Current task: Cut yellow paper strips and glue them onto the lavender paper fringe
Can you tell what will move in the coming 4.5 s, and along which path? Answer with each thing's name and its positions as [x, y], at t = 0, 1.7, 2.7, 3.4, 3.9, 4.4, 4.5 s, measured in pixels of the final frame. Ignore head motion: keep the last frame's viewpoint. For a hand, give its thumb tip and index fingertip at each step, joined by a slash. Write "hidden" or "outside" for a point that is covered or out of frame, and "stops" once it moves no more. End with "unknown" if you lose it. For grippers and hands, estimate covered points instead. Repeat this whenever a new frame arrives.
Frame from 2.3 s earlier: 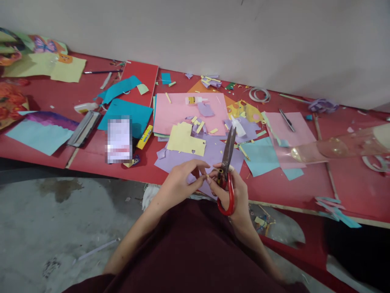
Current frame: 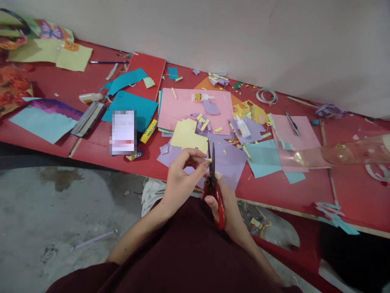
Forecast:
red-handled scissors: [213, 184] [214, 186] [215, 182] [233, 171] stops
notched yellow paper sheet: [188, 137] [188, 137] [188, 137] [188, 137] [192, 137] [186, 130] [180, 126]
tiny yellow paper cutout: [208, 160] [207, 159] [211, 162] [200, 157] [195, 154] stops
left hand: [208, 161]/[206, 158] [206, 158]/[206, 158] [208, 161]/[207, 160] [195, 157]/[200, 156] [180, 139]/[178, 126] [175, 135]/[174, 130] [170, 133]/[170, 132]
right hand: [202, 196]/[202, 180] [211, 202]/[202, 180] [211, 192]/[204, 178] [223, 173]/[224, 170] stops

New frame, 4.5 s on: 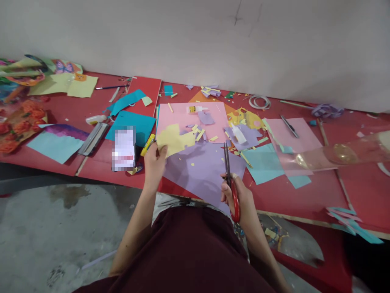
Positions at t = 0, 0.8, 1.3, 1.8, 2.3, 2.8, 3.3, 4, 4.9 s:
red-handled scissors: [230, 181] [211, 195] [210, 197] [210, 195] [209, 192] [210, 194] [210, 196] stops
notched yellow paper sheet: [174, 140] [179, 145] [184, 150] [189, 154] [188, 154] [190, 154] [190, 155] [188, 156] [186, 157]
left hand: [167, 146]/[167, 145] [189, 159]/[183, 151] [193, 164]/[189, 155] [197, 168]/[194, 160] [197, 168]/[194, 162] [197, 169]/[195, 159] [196, 169]/[194, 155] stops
right hand: [220, 182]/[220, 179] [208, 210]/[199, 189] [206, 212]/[198, 188] [208, 202]/[197, 187] [205, 197]/[198, 188] [205, 198]/[199, 190] [203, 200]/[199, 193] [205, 203]/[199, 198] [203, 206]/[199, 199]

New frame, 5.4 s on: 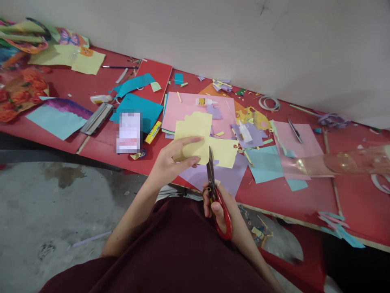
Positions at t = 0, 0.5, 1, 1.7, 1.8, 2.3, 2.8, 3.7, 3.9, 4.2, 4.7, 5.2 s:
red-handled scissors: [214, 191] [216, 192] [218, 193] [221, 192] [221, 192] [222, 193] [222, 193] [220, 192] [221, 191] [216, 193] stops
notched yellow paper sheet: [202, 141] [204, 144] [208, 149] [209, 148] [208, 148] [209, 151] [209, 151] [206, 149] [201, 140] [201, 145] stops
left hand: [200, 158]/[201, 140] [197, 158]/[206, 142] [197, 160]/[210, 146] [196, 161]/[216, 149] [195, 162]/[216, 151] [196, 165]/[215, 155] [197, 163]/[215, 152] [197, 161]/[213, 148] [196, 154]/[207, 136] [196, 160]/[205, 141] [194, 163]/[207, 144] [193, 164]/[205, 141]

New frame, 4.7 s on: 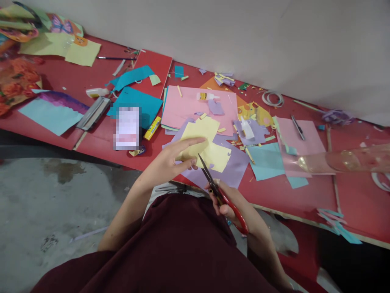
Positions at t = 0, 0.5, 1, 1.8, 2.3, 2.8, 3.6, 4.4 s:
red-handled scissors: [216, 190] [215, 190] [214, 190] [213, 187] [215, 188] [215, 185] [220, 180] [229, 176]
notched yellow paper sheet: [204, 142] [203, 143] [204, 143] [200, 141] [202, 143] [200, 139] [205, 138] [190, 123]
left hand: [195, 160]/[209, 140] [193, 161]/[207, 138] [193, 160]/[207, 138] [195, 157]/[204, 133] [192, 160]/[204, 137] [200, 156]/[200, 133] [207, 153]/[202, 133] [189, 135]/[184, 116]
right hand: [223, 212]/[207, 193] [218, 210]/[205, 192] [217, 210]/[207, 195] [212, 198]/[207, 193] [209, 200]/[206, 188] [209, 190]/[204, 184] [212, 180]/[208, 178] [221, 180]/[222, 175]

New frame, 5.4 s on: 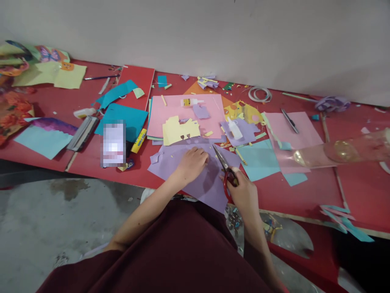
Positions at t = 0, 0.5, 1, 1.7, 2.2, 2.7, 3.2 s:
red-handled scissors: [229, 172] [241, 174] [231, 179] [212, 189] stops
left hand: [205, 161]/[206, 164] [211, 159]/[212, 159] [209, 158]/[205, 160] [208, 161]/[203, 169] [208, 161]/[202, 171] stops
right hand: [222, 174]/[226, 169] [232, 177]/[236, 170] unknown

